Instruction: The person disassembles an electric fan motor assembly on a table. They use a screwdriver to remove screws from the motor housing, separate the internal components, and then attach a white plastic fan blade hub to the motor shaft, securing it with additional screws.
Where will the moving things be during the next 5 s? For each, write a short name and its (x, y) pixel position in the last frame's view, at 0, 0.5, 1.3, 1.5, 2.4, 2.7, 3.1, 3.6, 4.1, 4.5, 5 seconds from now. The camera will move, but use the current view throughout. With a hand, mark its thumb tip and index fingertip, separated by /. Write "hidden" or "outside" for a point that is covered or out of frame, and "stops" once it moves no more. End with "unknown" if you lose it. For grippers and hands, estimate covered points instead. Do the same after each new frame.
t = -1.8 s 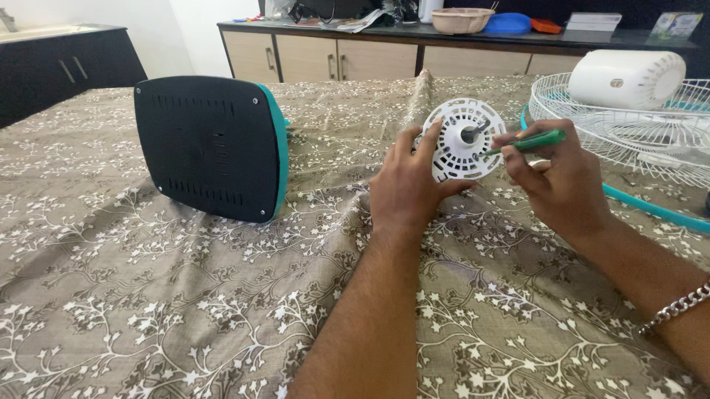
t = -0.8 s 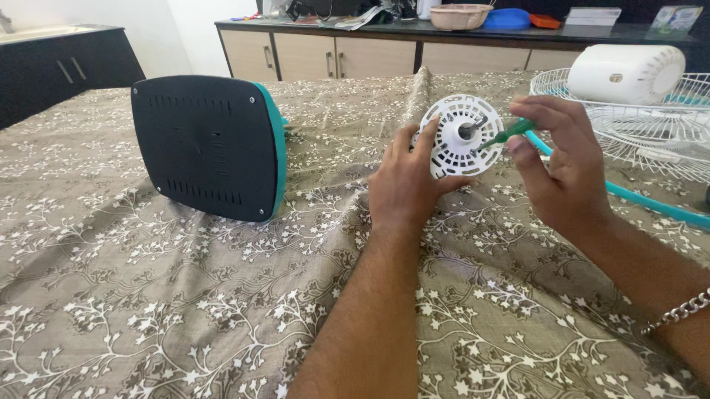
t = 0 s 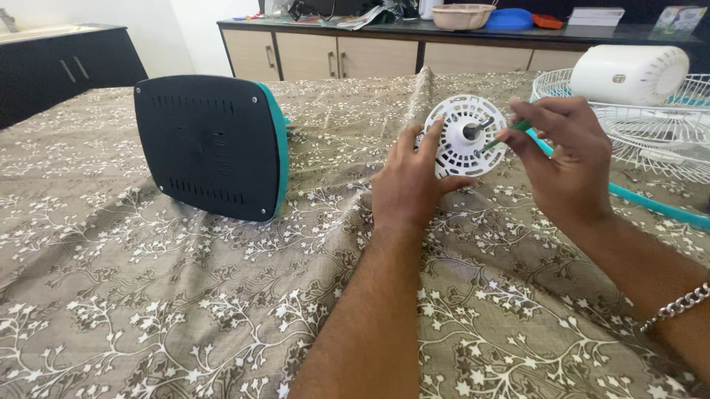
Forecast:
right hand: (502, 141)/(512, 102) (496, 142)/(501, 114) (502, 142)/(506, 110) (504, 140)/(509, 112) (499, 140)/(504, 107) (500, 145)/(504, 113) (514, 140)/(520, 100) (515, 140)/(514, 107) (510, 145)/(518, 95) (498, 139)/(499, 100) (488, 144)/(495, 114)

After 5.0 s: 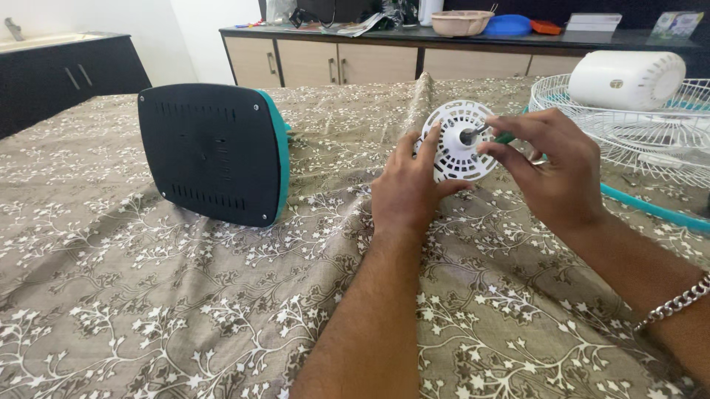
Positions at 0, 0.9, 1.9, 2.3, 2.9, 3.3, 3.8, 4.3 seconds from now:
green screwdriver: (503, 140) (505, 138) (516, 139) (538, 171) (539, 185) (609, 176) (598, 180) (561, 151)
right hand: (487, 150)/(493, 121) (498, 149)/(502, 117) (501, 143)/(517, 124) (520, 144)/(509, 157) (508, 159)/(500, 163) (576, 197)/(582, 192) (581, 193)/(582, 191) (531, 152)/(527, 149)

